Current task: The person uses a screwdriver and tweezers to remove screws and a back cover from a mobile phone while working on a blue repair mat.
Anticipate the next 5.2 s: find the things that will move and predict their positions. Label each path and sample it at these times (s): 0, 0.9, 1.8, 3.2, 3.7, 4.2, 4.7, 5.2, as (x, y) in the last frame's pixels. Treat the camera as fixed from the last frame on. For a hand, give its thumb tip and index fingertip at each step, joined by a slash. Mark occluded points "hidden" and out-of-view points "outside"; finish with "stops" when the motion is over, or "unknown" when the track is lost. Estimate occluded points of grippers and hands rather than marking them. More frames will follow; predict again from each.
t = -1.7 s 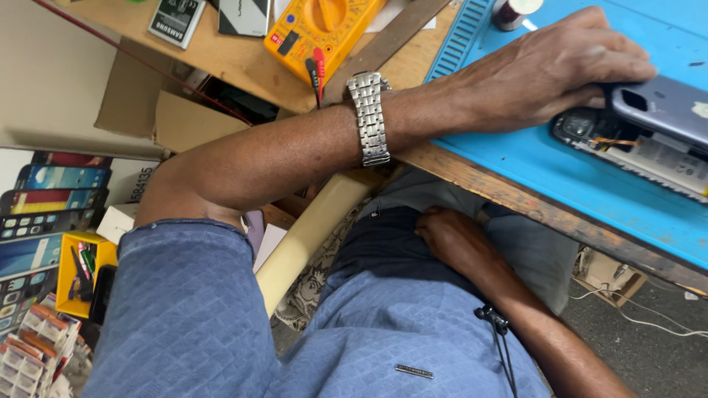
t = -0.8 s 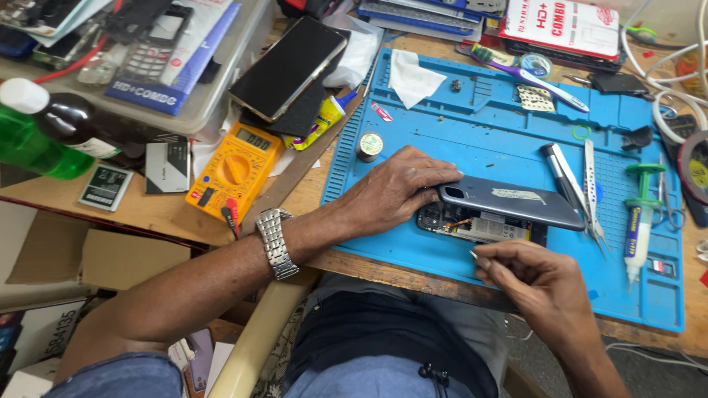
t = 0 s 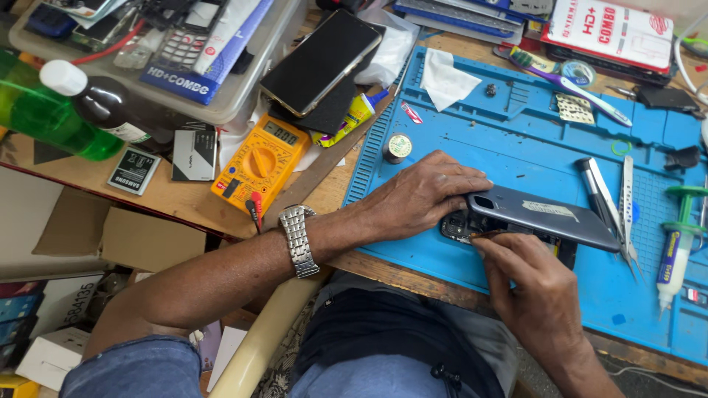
small clump of screws: (490, 90) (490, 90) (490, 90) (490, 90) (490, 90) (498, 130) (499, 152) (497, 151)
right hand: (488, 257)/(478, 238) (475, 246)/(478, 233) (487, 272)/(478, 247) (502, 146)/(492, 134) (527, 148)/(520, 138) (511, 148)/(510, 137) (521, 158)/(516, 144) (512, 159)/(509, 148)

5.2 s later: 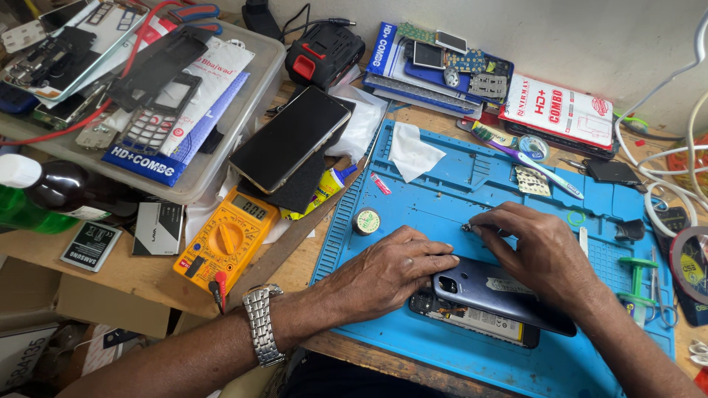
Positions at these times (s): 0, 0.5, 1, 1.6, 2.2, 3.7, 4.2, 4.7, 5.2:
right hand: (480, 235)/(476, 223) (477, 222)/(474, 215) (475, 238)/(473, 226) (508, 221)/(509, 215) (517, 230)/(511, 221) (491, 233)/(487, 222) (477, 231)/(476, 221) (504, 232)/(499, 221) (490, 232)/(482, 220)

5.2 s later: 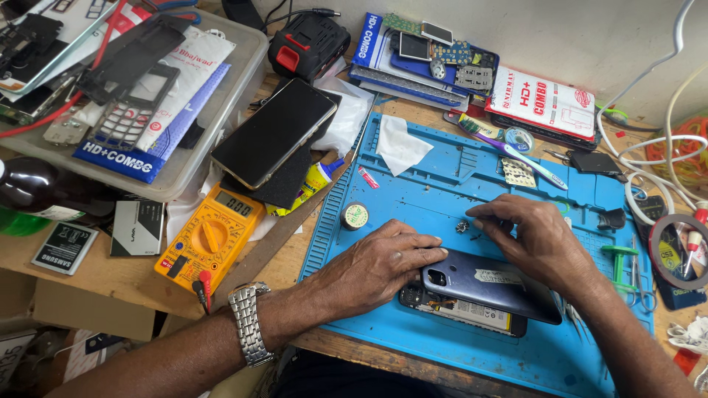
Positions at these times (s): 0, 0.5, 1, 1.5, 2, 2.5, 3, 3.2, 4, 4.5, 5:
small clump of screws: (461, 227) (455, 226) (450, 225) (450, 218) (452, 217) (451, 214) (449, 220) stops
right hand: (480, 227)/(471, 215) (466, 233)/(468, 224) (456, 227)/(453, 214) (468, 221)/(463, 207) (466, 225)/(452, 210) (463, 222)/(465, 213) (488, 219)/(482, 205) (486, 220)/(480, 209) (477, 214)/(480, 205) (512, 202)/(499, 183) (587, 257)/(601, 212)

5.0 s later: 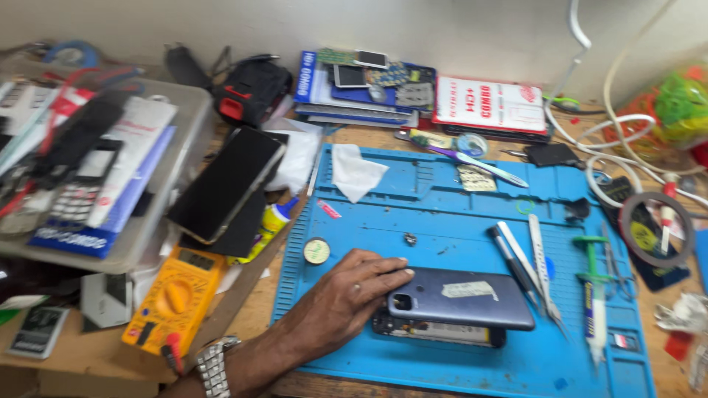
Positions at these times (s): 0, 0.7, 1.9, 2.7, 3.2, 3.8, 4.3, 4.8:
dark blue phone back cover: (460, 297) (465, 311) (463, 312) (464, 311) (467, 291) (468, 292) (466, 293) (466, 310)
white tissue wipe: (355, 172) (357, 174) (334, 162) (355, 155) stops
small black tape-like piece: (576, 209) (576, 209) (576, 209) (576, 209) (576, 209) (592, 205) (586, 208) (586, 208)
left hand: (386, 304)/(410, 272) (387, 310)/(412, 280) (389, 316)/(411, 288) (389, 311)/(414, 281) (392, 298)/(418, 268) (393, 300)/(419, 271) (382, 299)/(412, 268) (390, 302)/(414, 280)
right hand: (531, 265)/(534, 219) (377, 170)/(380, 164) (353, 198)/(350, 177) (491, 174)/(485, 146) (646, 259)/(653, 230) (592, 211)/(592, 198) (555, 316)/(567, 292) (462, 257)/(457, 241)

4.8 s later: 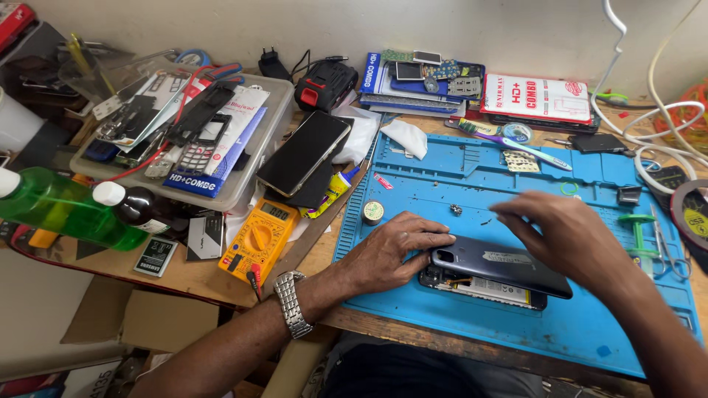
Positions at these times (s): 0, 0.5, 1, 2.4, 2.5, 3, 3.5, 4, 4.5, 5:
dark blue phone back cover: (501, 265) (492, 261) (492, 261) (502, 252) (497, 250) (500, 254) (502, 248) (504, 247) (504, 250) (498, 250)
black and silver precision screwdriver: (556, 230) (556, 230) (556, 230) (556, 230) (556, 230) (556, 230) (594, 215) (680, 342) (664, 346) (671, 342)
right hand: (498, 223)/(494, 211) (479, 220)/(447, 207) (487, 212)/(485, 207) (640, 260)/(653, 238) (624, 253)/(643, 238) (599, 234)/(607, 219) (589, 204)/(588, 199) (633, 323)/outside (617, 328)/(694, 342) (629, 330)/outside

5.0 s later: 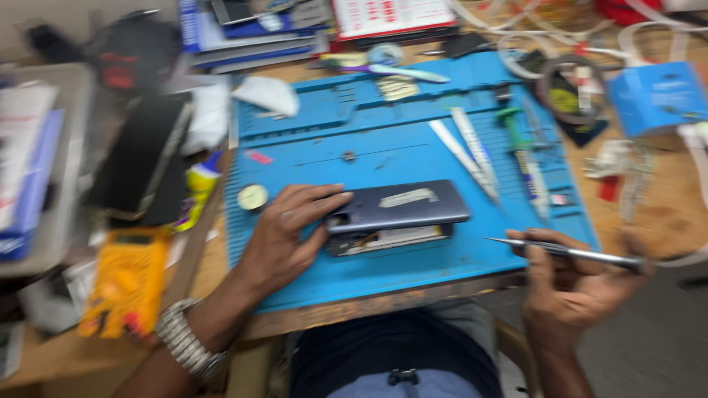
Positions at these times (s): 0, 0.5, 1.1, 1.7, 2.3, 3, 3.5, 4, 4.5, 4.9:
dark blue phone back cover: (398, 206) (393, 219) (389, 220) (389, 219) (388, 220) (374, 217) stops
black and silver precision screwdriver: (572, 253) (411, 261) (409, 261) (405, 263) (405, 262) (404, 258) (406, 257) (383, 261) (356, 242) (356, 241)
left hand: (327, 226)/(348, 193) (329, 232)/(341, 199) (328, 233)/(339, 203) (328, 232)/(339, 203) (325, 233)/(338, 200) (323, 290)/(334, 262) stops
right hand: (537, 247)/(617, 233) (392, 262)/(442, 235) (392, 261)/(435, 245) (390, 263)/(432, 256) (390, 262)/(430, 251) (390, 261)/(429, 244) (392, 257)/(431, 243) (372, 267)/(400, 239) (356, 256)/(352, 208) (360, 254)/(352, 219)

